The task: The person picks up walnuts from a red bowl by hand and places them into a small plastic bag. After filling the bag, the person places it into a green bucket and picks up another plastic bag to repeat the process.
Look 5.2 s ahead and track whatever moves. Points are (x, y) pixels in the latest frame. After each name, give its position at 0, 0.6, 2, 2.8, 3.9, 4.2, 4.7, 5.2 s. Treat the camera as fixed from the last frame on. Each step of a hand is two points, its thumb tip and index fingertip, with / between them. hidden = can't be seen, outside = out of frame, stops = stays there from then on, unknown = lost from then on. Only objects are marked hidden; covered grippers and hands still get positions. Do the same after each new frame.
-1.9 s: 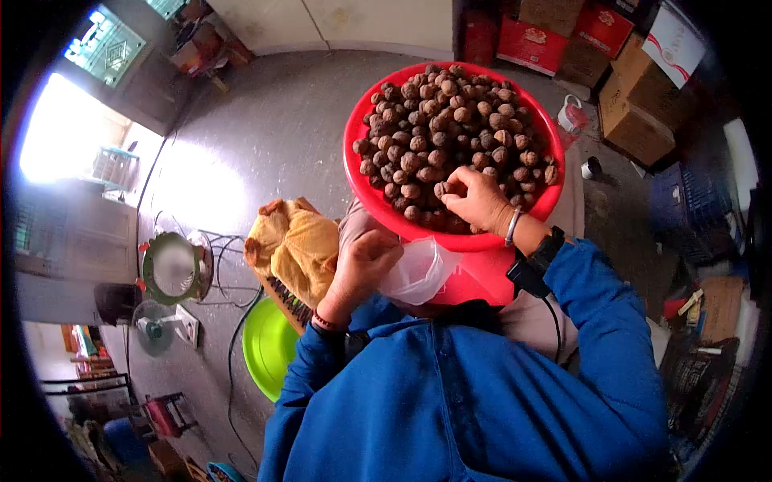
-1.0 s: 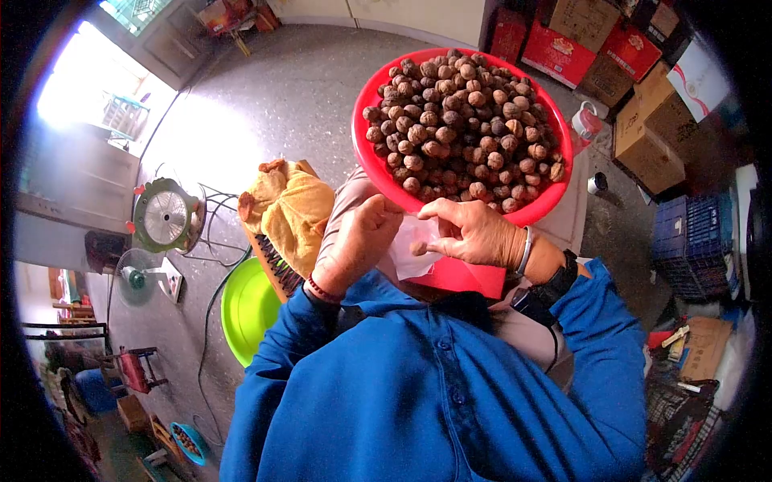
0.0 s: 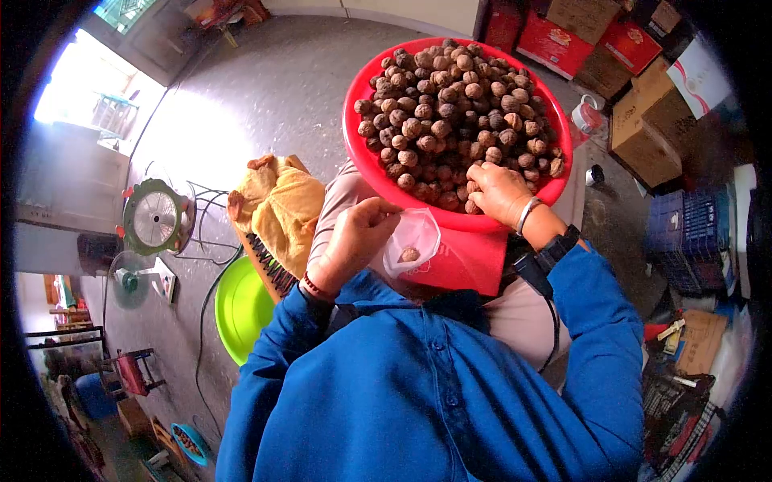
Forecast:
brown walnut: (474, 186) (435, 200) (409, 251) (409, 256) hidden hidden hidden hidden
right hand: (476, 187)/(477, 182) (439, 208)/(437, 193) (481, 165)/(486, 151) (492, 155)/(500, 150) (440, 207)/(443, 184) (506, 144)/(514, 130) (505, 143)/(515, 123) (499, 144)/(505, 124)

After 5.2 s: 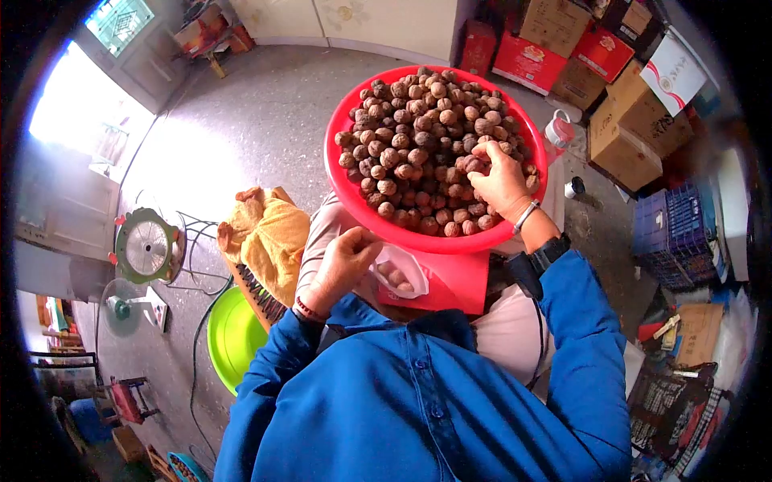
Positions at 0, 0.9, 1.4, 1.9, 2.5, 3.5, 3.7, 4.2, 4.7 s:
brown walnut: (475, 166) (395, 267) hidden hidden hidden hidden hidden hidden hidden
light brown walnut: hidden hidden (464, 164) (464, 166) (435, 188) (396, 272) stops
dark walnut: hidden hidden hidden hidden hidden (468, 144) (468, 144) (470, 145) (452, 164)
right hand: (473, 168)/(477, 148) (417, 232)/(416, 207) (465, 172)/(466, 156) (465, 170)/(465, 152) (436, 190)/(442, 179) (465, 173)/(470, 164) (473, 158)/(479, 139) (470, 153)/(473, 136) (455, 167)/(457, 149)

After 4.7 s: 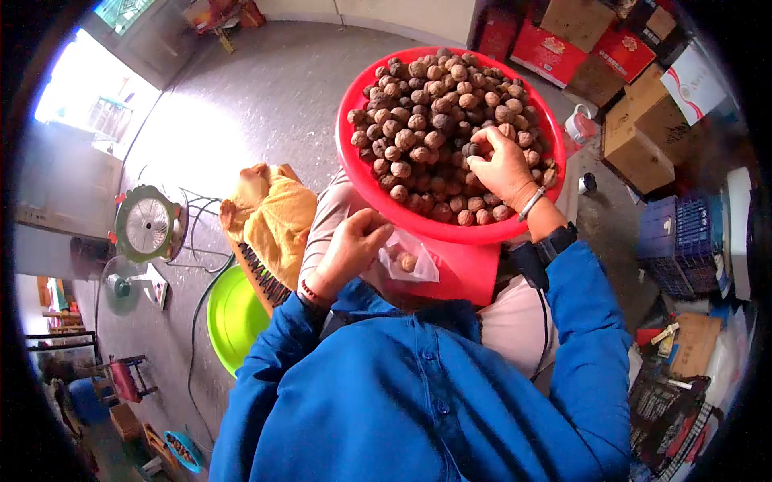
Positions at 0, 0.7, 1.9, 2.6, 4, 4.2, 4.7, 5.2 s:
dark walnut: (472, 151) (403, 260) (402, 243) (399, 244) hidden hidden hidden hidden
brown walnut: hidden hidden hidden (467, 168) (402, 241) stops
left hand: (392, 224)/(389, 226) (393, 225)/(392, 224) (389, 246)/(395, 219) (389, 244)/(393, 215) (384, 244)/(391, 209) stops
right hand: (474, 154)/(478, 136) (421, 231)/(422, 212) (455, 185)/(471, 178) (475, 176)/(482, 169) (427, 218)/(427, 207) (452, 183)/(454, 178) (469, 171)/(473, 154) (463, 173)/(467, 157)

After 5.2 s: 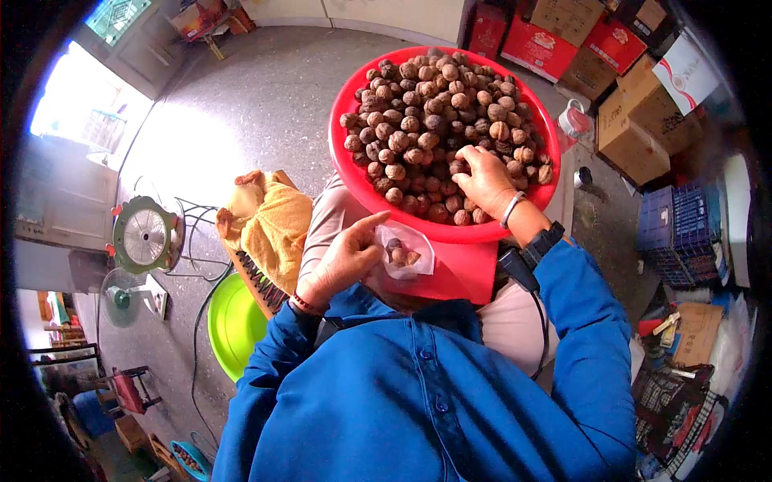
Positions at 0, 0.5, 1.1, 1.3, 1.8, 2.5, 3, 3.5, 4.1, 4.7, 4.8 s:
brown walnut: (458, 166) (446, 173) (410, 231) hidden hidden hidden hidden hidden hidden hidden hidden
light brown walnut: hidden hidden hidden hidden hidden (412, 201) (417, 198) (423, 196) (414, 225) (408, 248) (408, 248)
right hand: (457, 173)/(461, 156) (449, 176)/(449, 159) (424, 228)/(417, 212) (434, 202)/(436, 191) (430, 207)/(423, 190) (415, 207)/(414, 191) (420, 200)/(421, 191) (420, 199)/(422, 193) (416, 233)/(414, 220) (423, 207)/(421, 197) (423, 206)/(414, 190)

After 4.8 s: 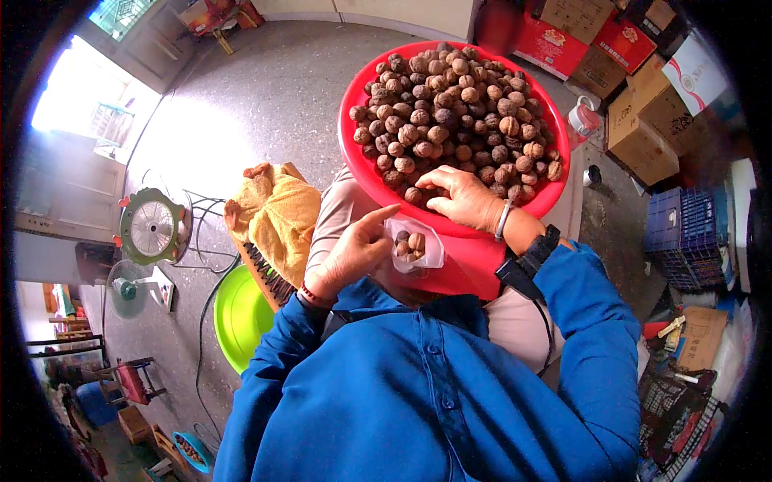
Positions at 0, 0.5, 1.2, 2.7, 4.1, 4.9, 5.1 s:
brown walnut: hidden hidden hidden (451, 165) (443, 189) hidden hidden
right hand: (432, 199)/(423, 184) (429, 202)/(412, 187) (422, 197)/(426, 188) (450, 168)/(442, 144) (441, 187)/(438, 181) (474, 161)/(473, 158) (490, 158)/(489, 151)

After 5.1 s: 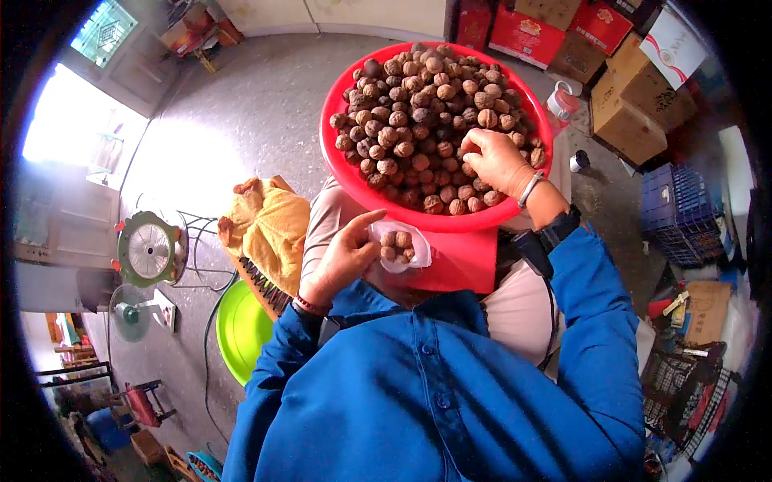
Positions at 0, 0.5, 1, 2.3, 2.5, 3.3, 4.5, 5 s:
light brown walnut: hidden (404, 148) (406, 150) (423, 182) (419, 188) (410, 249) stops
right hand: (469, 151)/(468, 145) (450, 157)/(445, 139) (424, 173)/(408, 145) (424, 184)/(422, 177) (420, 192)/(422, 184) (441, 167)/(440, 157) (437, 182)/(428, 169) (430, 185)/(424, 170)

